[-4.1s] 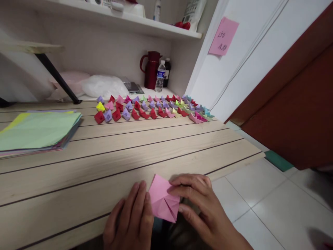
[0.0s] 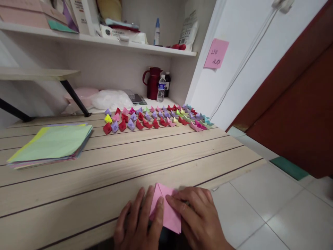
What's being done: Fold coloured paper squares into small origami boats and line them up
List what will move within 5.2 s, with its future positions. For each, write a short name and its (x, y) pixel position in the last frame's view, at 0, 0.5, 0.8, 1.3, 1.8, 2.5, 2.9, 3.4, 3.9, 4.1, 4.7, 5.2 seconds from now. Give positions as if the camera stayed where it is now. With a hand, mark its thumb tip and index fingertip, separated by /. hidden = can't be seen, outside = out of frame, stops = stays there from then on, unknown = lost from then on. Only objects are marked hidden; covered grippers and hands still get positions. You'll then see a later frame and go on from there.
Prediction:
pink origami paper: (167, 208) (188, 200) (183, 202) (170, 192) (169, 185) (164, 191) (164, 190) (163, 185) (162, 184) (162, 188) (165, 213) (167, 143)
right hand: (181, 208)/(168, 200) (192, 211)/(187, 202) (190, 215)/(182, 202) (201, 216)/(197, 193) (182, 201)/(170, 184) (177, 198)/(172, 197) (170, 188)/(174, 188) (169, 188)/(172, 185) (179, 211)/(171, 189) (181, 206)/(167, 188) (181, 212)/(170, 206) (166, 149)/(170, 153)

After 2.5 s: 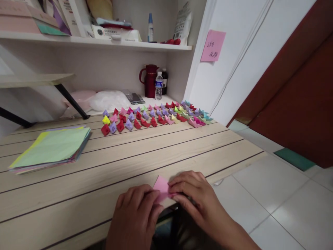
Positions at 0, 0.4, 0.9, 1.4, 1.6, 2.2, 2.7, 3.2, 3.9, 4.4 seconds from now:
pink origami paper: (162, 189) (162, 188) (162, 183) (160, 182) (161, 187) (164, 210) (162, 142) (141, 134) (140, 136) (140, 142)
left hand: (156, 205)/(160, 194) (153, 191)/(152, 197) (160, 210)/(169, 193) (156, 210)/(167, 192) (151, 215)/(157, 194) (145, 220)/(147, 205) (135, 155)/(131, 148) (133, 133)/(137, 130) (142, 137)/(141, 142) (141, 138)/(142, 142)
right hand: (175, 196)/(170, 194) (168, 186)/(172, 186) (168, 186)/(170, 183) (178, 208)/(169, 187) (180, 203)/(165, 186) (180, 209)/(168, 203) (161, 148)/(165, 151) (141, 141)/(147, 142) (139, 137)/(146, 142) (149, 125)/(147, 129)

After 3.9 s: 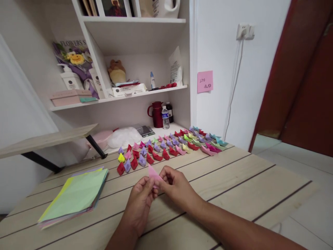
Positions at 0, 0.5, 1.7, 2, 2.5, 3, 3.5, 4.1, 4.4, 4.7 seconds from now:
pink origami paper: (155, 176) (156, 184) (155, 185) (156, 185) (159, 184) stops
left hand: (157, 179)/(157, 183) (157, 179)/(158, 183) (155, 179)/(160, 172) (157, 180)/(160, 182) stops
right hand: (155, 179)/(162, 184) (162, 166)/(161, 169) (158, 190)/(154, 171) (159, 187)/(156, 168) (161, 187)/(156, 168) (160, 188)/(155, 168) (160, 189)/(155, 168) (162, 189)/(155, 168) (163, 186)/(156, 168) (161, 189)/(156, 169)

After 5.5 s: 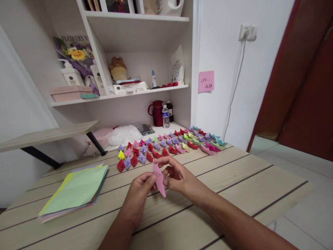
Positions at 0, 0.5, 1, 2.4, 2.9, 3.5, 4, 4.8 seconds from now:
pink origami paper: (159, 180) (161, 181) (163, 182) (190, 244) outside outside outside outside
left hand: (157, 176)/(161, 177) (159, 177)/(161, 177) (159, 177)/(160, 181) outside/(184, 235) outside/(188, 249) outside outside outside/(177, 241)
right hand: (161, 184)/(156, 165) (163, 187)/(157, 167) (164, 185)/(162, 174) (200, 242)/(191, 237) outside outside (202, 243)/(198, 245) (188, 231)/(199, 243)

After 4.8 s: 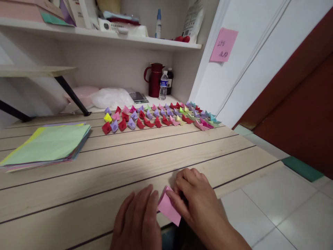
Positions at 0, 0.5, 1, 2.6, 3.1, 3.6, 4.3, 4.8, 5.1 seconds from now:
pink origami paper: (169, 206) (169, 207) (172, 205) (167, 210) (197, 227) (173, 216) (174, 204) (173, 206) (173, 207)
left hand: (150, 213)/(157, 196) (153, 222)/(165, 201) (153, 222)/(166, 200) unknown
right hand: (169, 188)/(177, 197) (167, 189)/(177, 198) (191, 223)/(180, 192) (181, 217)/(173, 215) (208, 237)/(210, 235) (214, 226)/(206, 209) (185, 213)/(174, 197) (187, 209)/(182, 207) (186, 205)/(184, 209)

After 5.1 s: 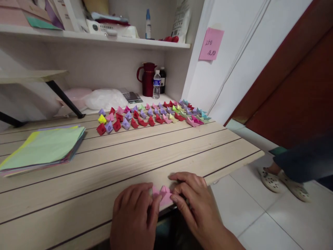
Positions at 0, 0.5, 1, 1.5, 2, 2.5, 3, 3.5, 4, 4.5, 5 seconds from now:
pink origami paper: (164, 197) (164, 196) (166, 197) (167, 196) (165, 189) (164, 189) (163, 184) (166, 188) (166, 188) (166, 199) (162, 196)
left hand: (157, 198)/(154, 195) (154, 209)/(155, 196) (155, 209)/(162, 198) (159, 207)/(164, 197) (160, 197)/(163, 192) (159, 192)/(155, 193) (151, 208)/(164, 189) (155, 215)/(166, 190) (150, 216)/(165, 190) (157, 212)/(164, 201) (151, 190)/(151, 198)
right hand: (175, 195)/(174, 197) (179, 197)/(167, 193) (176, 198)/(168, 192) (177, 198)/(173, 197) (174, 191)/(175, 194) (169, 188)/(176, 194) (169, 186)/(174, 190) (182, 209)/(177, 187) (182, 200)/(172, 188) (180, 206)/(171, 201) (167, 192)/(170, 196)

